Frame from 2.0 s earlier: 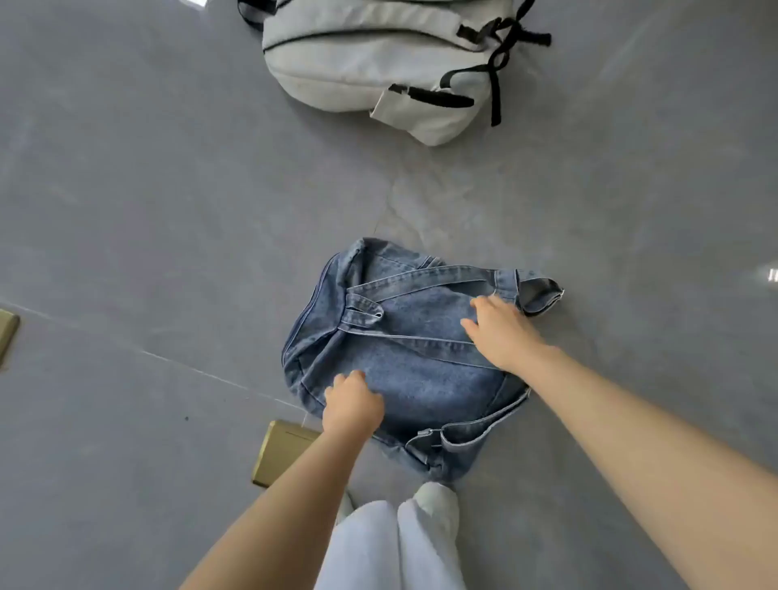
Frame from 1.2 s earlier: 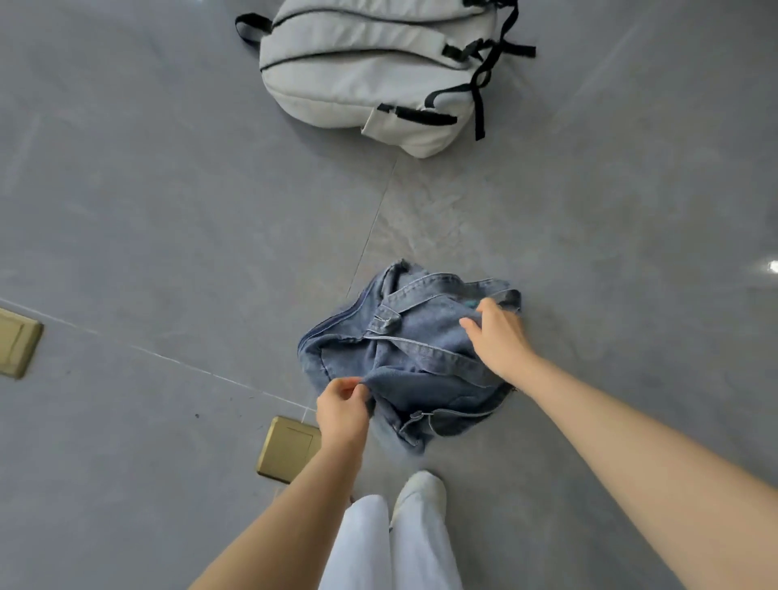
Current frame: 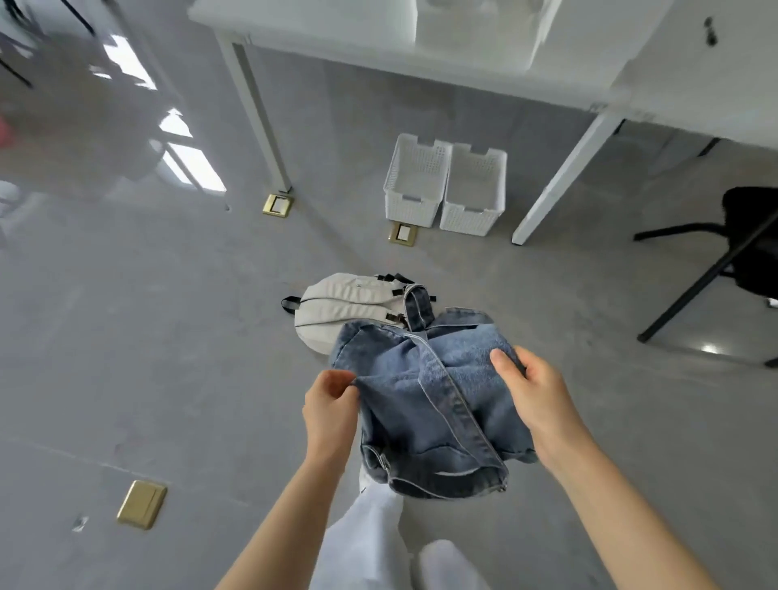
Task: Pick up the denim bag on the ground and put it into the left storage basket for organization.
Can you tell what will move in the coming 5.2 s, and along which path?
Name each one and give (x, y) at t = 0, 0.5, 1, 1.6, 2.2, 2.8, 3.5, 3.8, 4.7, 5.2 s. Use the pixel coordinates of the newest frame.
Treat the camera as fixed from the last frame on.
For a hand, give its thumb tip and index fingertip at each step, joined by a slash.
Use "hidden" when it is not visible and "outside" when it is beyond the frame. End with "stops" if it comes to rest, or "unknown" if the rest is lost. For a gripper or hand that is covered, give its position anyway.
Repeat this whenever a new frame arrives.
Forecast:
blue denim bag: (432, 399) (506, 259) (504, 180) (448, 156) (409, 150) (412, 152) (420, 171) (417, 172) (421, 149) (424, 166)
left hand: (353, 395)/(359, 381) (444, 269)/(449, 267) (456, 193)/(457, 193) (420, 177)/(422, 179) (405, 165)/(403, 170) (386, 138)/(389, 141) (388, 170)/(384, 172) (399, 168)/(376, 183) (397, 119)/(397, 120) (420, 153)/(416, 154)
right hand: (491, 347)/(485, 366) (563, 198)/(551, 222) (541, 124)/(536, 154) (464, 117)/(460, 130) (415, 120)/(426, 132) (424, 103)/(427, 109) (446, 136)/(446, 140) (442, 138)/(442, 139) (438, 109)/(437, 115) (443, 153)/(444, 152)

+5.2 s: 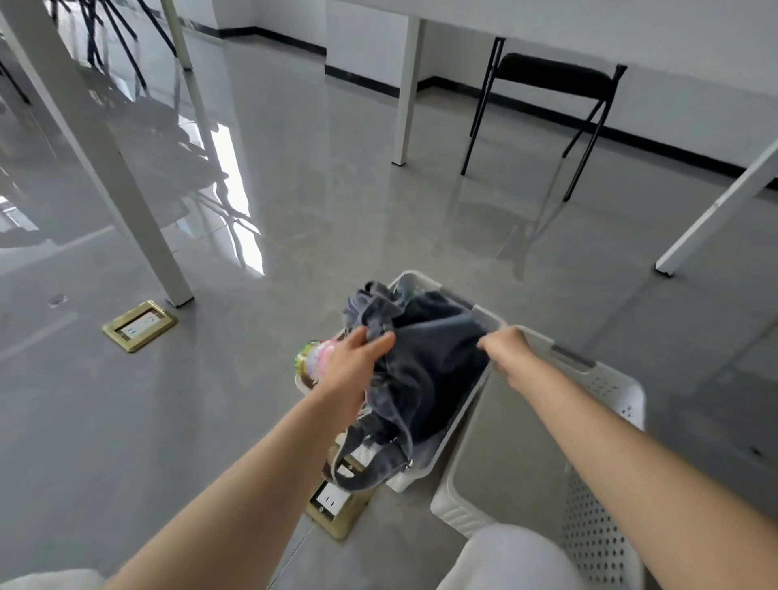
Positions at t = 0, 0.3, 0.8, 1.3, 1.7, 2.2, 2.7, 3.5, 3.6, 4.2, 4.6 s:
blue denim bag: (413, 365) (416, 359) (429, 363) (459, 307) (452, 369) (459, 379) (456, 394) (434, 343) (435, 347) (396, 367) (403, 375)
left hand: (401, 334)/(395, 330) (451, 397)/(444, 388) (373, 406)/(359, 365) (419, 391)/(393, 319) (401, 415)/(388, 426) (458, 411)/(450, 335) (434, 441)/(471, 364) (420, 268)/(423, 223) (446, 281)/(437, 213) (356, 315)/(371, 301) (378, 335)/(390, 277)
right hand: (476, 345)/(481, 343) (405, 289)/(421, 308) (466, 286)/(471, 290) (519, 235)/(523, 233) (481, 343)/(489, 336) (501, 320)/(476, 352) (434, 319)/(447, 325) (482, 210)/(490, 210) (478, 191)/(484, 195) (434, 342)/(426, 329) (403, 312)/(409, 298)

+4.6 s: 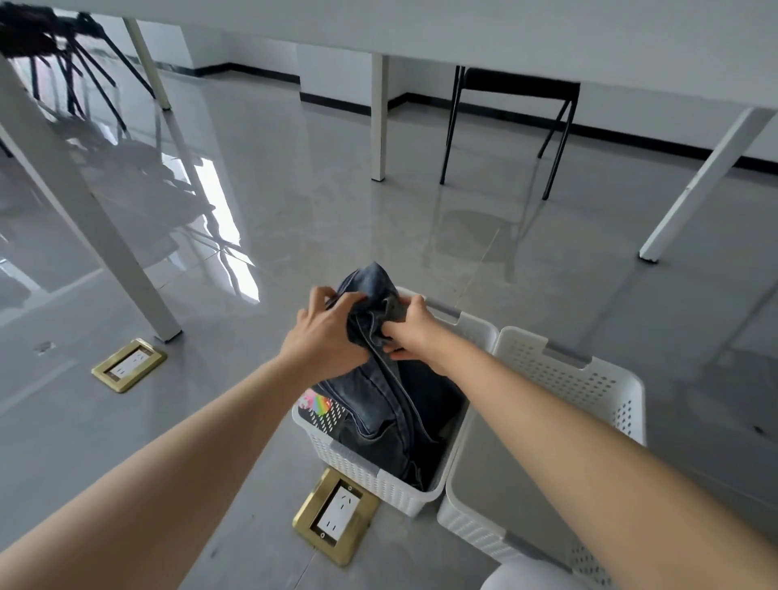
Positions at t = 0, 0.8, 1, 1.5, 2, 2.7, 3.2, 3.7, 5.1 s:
blue denim bag: (387, 389) (388, 355) (384, 346) (351, 350) (348, 347) (358, 352) (357, 361) (356, 364) (370, 357)
left hand: (357, 351)/(365, 293) (387, 231)/(388, 226) (381, 233)/(387, 229) (297, 233)/(284, 236) (330, 236)/(326, 236) (350, 256)/(344, 260) (352, 254)/(343, 262) (365, 256)/(363, 265) (359, 251)/(363, 257)
right hand: (381, 326)/(386, 311) (423, 265)/(413, 249) (403, 261)/(407, 265) (496, 333)/(500, 328) (398, 373)/(426, 323) (377, 370)/(390, 350) (345, 330)/(364, 316) (340, 323)/(364, 310) (424, 415)/(427, 383)

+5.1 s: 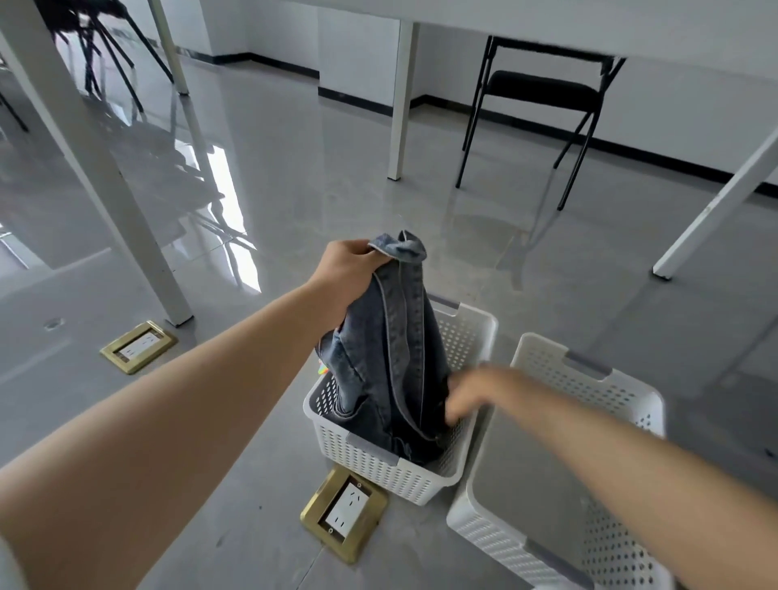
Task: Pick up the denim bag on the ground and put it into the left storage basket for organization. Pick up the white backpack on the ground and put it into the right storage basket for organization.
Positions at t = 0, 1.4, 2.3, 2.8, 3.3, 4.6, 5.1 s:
blue denim bag: (387, 355) (387, 362) (379, 379) (399, 387) stops
left hand: (399, 245)/(401, 251) (349, 343)/(362, 359) (344, 382)/(316, 359) (256, 444)/(255, 419) outside outside outside
right hand: (447, 417)/(447, 385) (395, 251)/(406, 241) (364, 320)/(379, 301) (284, 383)/(288, 362) outside outside/(132, 579) (213, 425)/(248, 409)

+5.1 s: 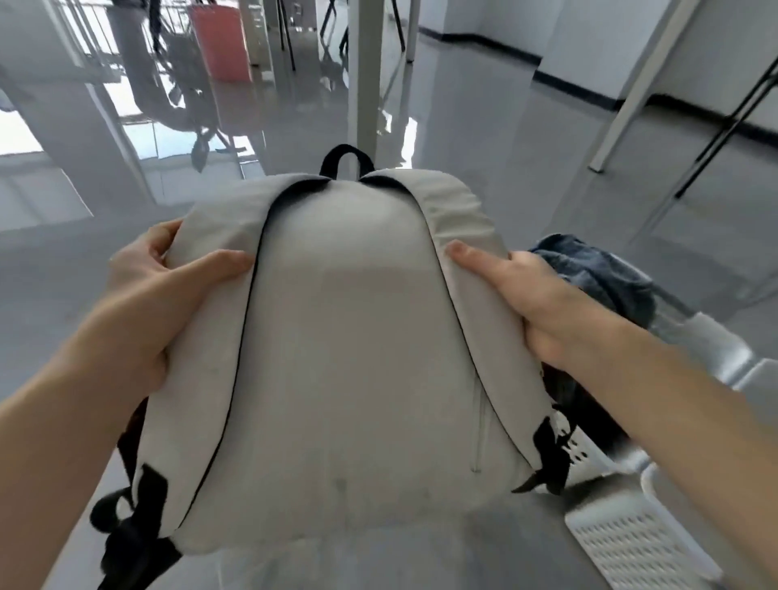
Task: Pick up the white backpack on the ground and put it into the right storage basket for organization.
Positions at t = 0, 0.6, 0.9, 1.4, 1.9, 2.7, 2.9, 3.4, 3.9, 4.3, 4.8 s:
white backpack: (346, 359) outside outside outside outside outside outside outside outside outside outside
left hand: (250, 248)/(220, 214) (756, 196)/(687, 158) outside outside outside outside outside outside/(754, 460) outside outside outside/(777, 301)
right hand: (444, 243)/(454, 265) outside outside outside outside outside outside outside outside outside outside

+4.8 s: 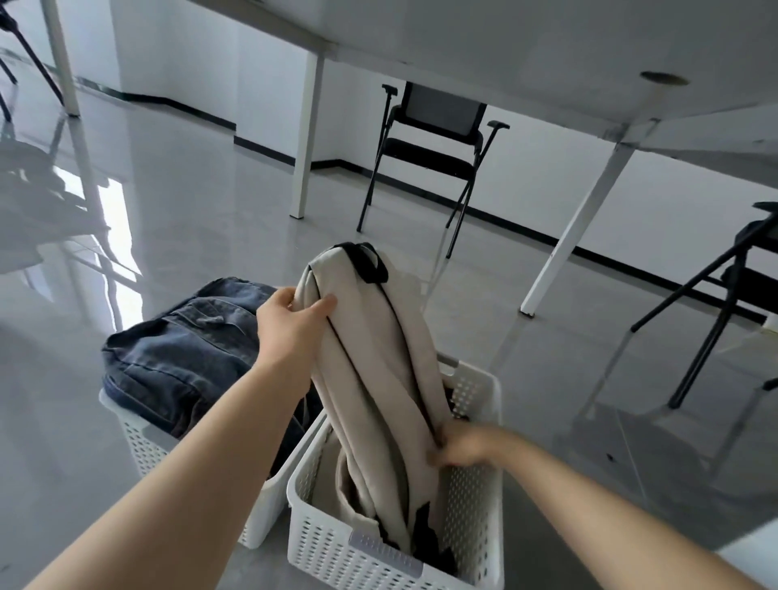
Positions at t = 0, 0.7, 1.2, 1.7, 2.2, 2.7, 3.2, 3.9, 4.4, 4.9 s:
white backpack: (374, 395) (432, 388) (442, 392) (423, 389) (417, 386) (364, 389) (360, 388) (366, 405) (369, 411) (381, 404)
left hand: (334, 299)/(322, 297) (431, 258)/(413, 256) (436, 238)/(415, 270) (393, 253)/(379, 257) (429, 270)/(416, 290) (335, 262)/(340, 278) (324, 260)/(321, 272) (322, 259)/(306, 271) (339, 278)/(333, 272) (350, 344)/(344, 346)
right hand: (427, 464)/(435, 455) (504, 259)/(506, 254) (554, 270)/(555, 258) (557, 239)/(556, 230) (468, 188)/(465, 188) (401, 369)/(407, 344) (444, 310)/(450, 289) (370, 401)/(364, 363) (411, 300)/(403, 265) (411, 241)/(407, 245)

